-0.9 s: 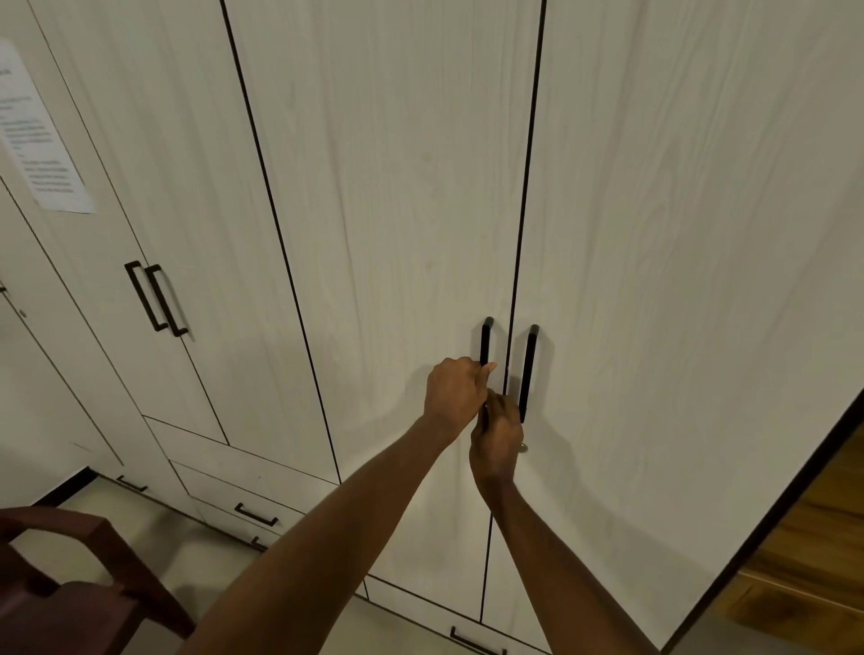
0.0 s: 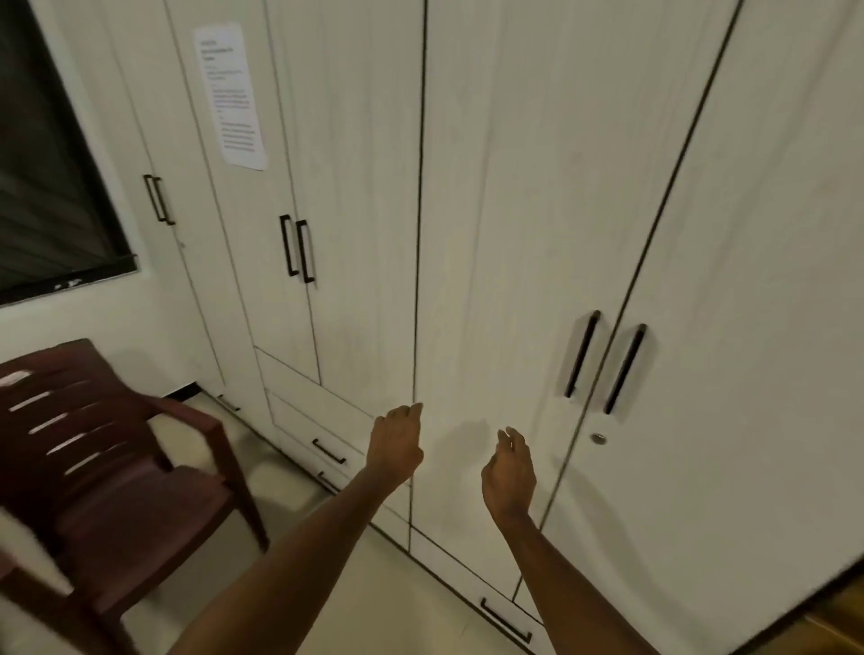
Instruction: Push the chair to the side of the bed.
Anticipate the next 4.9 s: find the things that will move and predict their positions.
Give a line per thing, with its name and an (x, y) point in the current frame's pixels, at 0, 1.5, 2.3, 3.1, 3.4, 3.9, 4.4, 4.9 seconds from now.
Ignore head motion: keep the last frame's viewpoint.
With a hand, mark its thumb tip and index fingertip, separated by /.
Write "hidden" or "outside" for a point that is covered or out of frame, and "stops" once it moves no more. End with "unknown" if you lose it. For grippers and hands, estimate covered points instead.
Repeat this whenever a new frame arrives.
maroon plastic armchair: (115, 486) (115, 486) (115, 486) (115, 486) (115, 486) (101, 491) (106, 494) (97, 474)
left hand: (396, 447)/(407, 408) (29, 494)/outside (46, 454)/(17, 452) (49, 461)/(27, 470) (34, 477)/outside (3, 533)/outside outside outside
right hand: (491, 462)/(494, 441) (111, 443)/(127, 420) (122, 406)/(128, 383) (135, 407)/(147, 392) (146, 413)/(155, 397) (171, 423)/(177, 404) (176, 425)/(191, 409) (166, 414)/(183, 399)

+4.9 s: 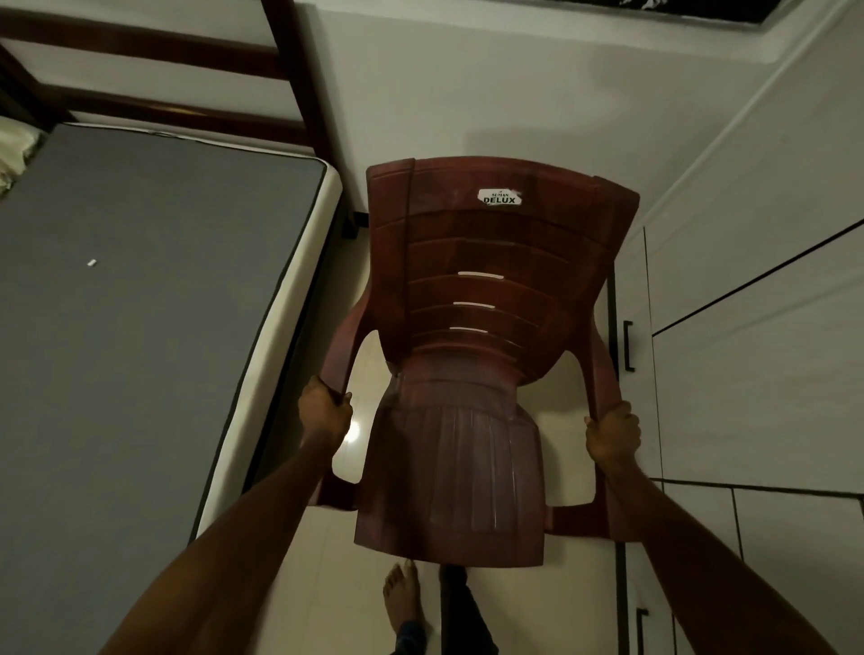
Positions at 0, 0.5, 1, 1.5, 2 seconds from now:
maroon plastic armchair: (460, 365) (470, 311) (476, 251) (468, 212) (463, 200)
left hand: (350, 401)/(328, 387) (367, 319)/(350, 307) (380, 242)/(371, 232) (374, 189)/(363, 181) (373, 171)/(360, 165)
right hand: (583, 428)/(622, 419) (583, 345)/(617, 342) (584, 274)/(615, 271) (566, 212)/(594, 208) (560, 203)/(587, 194)

